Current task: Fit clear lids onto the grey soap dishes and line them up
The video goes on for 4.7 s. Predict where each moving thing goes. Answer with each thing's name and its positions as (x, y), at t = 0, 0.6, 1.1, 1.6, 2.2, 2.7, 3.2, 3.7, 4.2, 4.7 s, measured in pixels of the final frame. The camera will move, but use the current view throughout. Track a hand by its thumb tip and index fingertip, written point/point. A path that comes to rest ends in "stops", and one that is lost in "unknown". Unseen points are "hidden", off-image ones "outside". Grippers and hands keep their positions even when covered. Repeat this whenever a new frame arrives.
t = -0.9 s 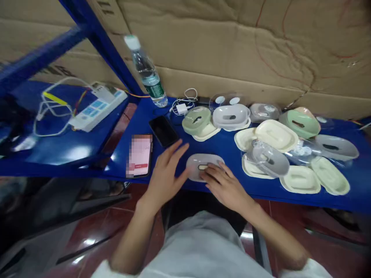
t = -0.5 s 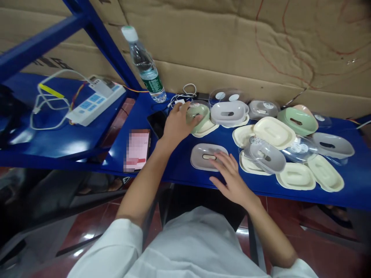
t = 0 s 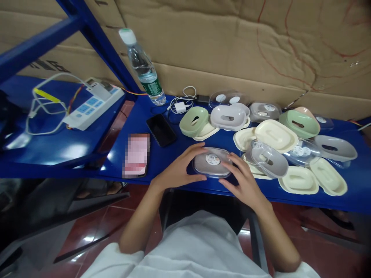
grey soap dish: (212, 164) (212, 163) (210, 166) (174, 157) stops
clear lid with sticker: (212, 161) (212, 159) (209, 164) (174, 154) stops
grey soap dish: (270, 161) (270, 161) (270, 161) (268, 160) (277, 157) (235, 171) (209, 177) (213, 180) (213, 178) (211, 178)
clear lid with sticker: (259, 152) (259, 152) (259, 152) (259, 152) (268, 149) (233, 156) (233, 156) (233, 156) (233, 156) (240, 154)
cream soap dish tray: (257, 169) (257, 169) (257, 169) (257, 169) (246, 172) (209, 176) hidden hidden hidden hidden
left hand: (207, 179)/(209, 149) (209, 180)/(206, 151) (201, 179)/(202, 156) (169, 169)/(160, 148) (235, 187)/(238, 182) (193, 187)/(199, 171) (192, 189)/(201, 178) (200, 191)/(205, 181) stops
right hand: (221, 179)/(220, 162) (226, 176)/(222, 161) (221, 182)/(216, 170) (261, 181)/(262, 172) (276, 164)/(275, 156) (241, 194)/(229, 190) (213, 199)/(200, 195) (244, 188)/(239, 178) (223, 198)/(221, 189) (251, 176)/(246, 171)

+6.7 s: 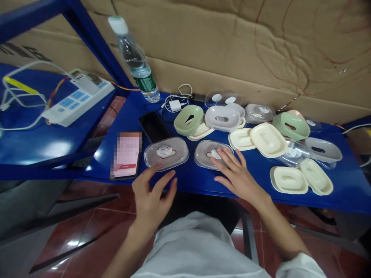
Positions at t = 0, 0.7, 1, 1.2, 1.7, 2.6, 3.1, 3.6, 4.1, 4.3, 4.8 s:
grey soap dish: (213, 155) (214, 156) (218, 143) (215, 140) stops
clear lid with sticker: (214, 154) (215, 155) (219, 142) (215, 137) stops
cream soap dish tray: (242, 139) (242, 139) (251, 156) (237, 166) (200, 175) hidden hidden hidden hidden hidden hidden
grey soap dish: (223, 118) (223, 118) (223, 118) (223, 118) (222, 116) (203, 173) (205, 172) (204, 171) (205, 174) stops
clear lid with sticker: (230, 100) (230, 100) (230, 100) (230, 100) (230, 100) (230, 100) (230, 100) (245, 101) (206, 171) (206, 172) (207, 174)
left hand: (171, 179)/(175, 171) (209, 183)/(216, 174) (221, 177)/(222, 158) (232, 192)/(239, 178) (190, 188)/(197, 183) (191, 187)/(197, 179) (195, 185)/(200, 178) (194, 186)/(199, 178) (192, 187)/(190, 172) (193, 187)/(193, 171) (193, 190)/(195, 177)
right hand: (220, 175)/(213, 157) (245, 177)/(244, 163) (246, 179)/(242, 171) (244, 193)/(237, 183) (233, 136)/(228, 126) (212, 191)/(207, 184) (240, 129)/(232, 121) (248, 108)/(246, 104) (200, 192)/(198, 180) (205, 189)/(196, 183) (212, 193)/(202, 187)

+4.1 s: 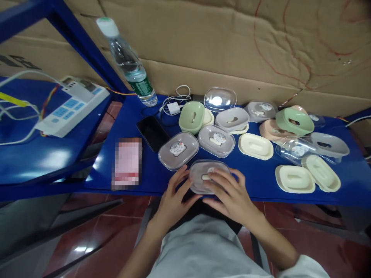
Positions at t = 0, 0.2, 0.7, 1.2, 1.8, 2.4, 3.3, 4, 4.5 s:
grey soap dish: (209, 178) (209, 178) (211, 179) (219, 175) (259, 166) (257, 161) stops
clear lid with sticker: (210, 175) (210, 175) (212, 177) (220, 173) (261, 163) (259, 159) stops
cream soap dish tray: (295, 179) (295, 179) (295, 179) (295, 179) (270, 196) (200, 178) (207, 182) hidden hidden
grey soap dish: (232, 120) (232, 120) (232, 120) (232, 120) (232, 120) (232, 120) (257, 137) (211, 177) (213, 176)
left hand: (197, 192)/(195, 177) (198, 192)/(197, 176) (198, 195)/(200, 182) (210, 189)/(209, 177) (257, 189)/(256, 168) (192, 196)/(197, 184) (196, 197)/(199, 182) (196, 194)/(202, 185) (196, 191)/(203, 185)
right hand: (206, 197)/(203, 185) (210, 194)/(201, 188) (218, 197)/(207, 192) (246, 178)/(242, 172) (256, 207)/(255, 200) (253, 136)/(246, 128) (266, 150)/(262, 146) (218, 196)/(210, 195) (219, 195)/(210, 191)

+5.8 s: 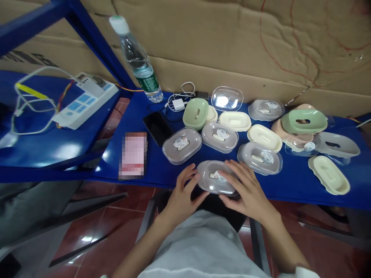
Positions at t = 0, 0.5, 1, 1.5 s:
grey soap dish: (218, 178) (211, 175) (211, 177) (214, 175)
clear lid with sticker: (219, 176) (211, 174) stops
right hand: (221, 193)/(217, 173) (214, 190)/(208, 171) (212, 190)/(206, 171) (227, 198)/(224, 173)

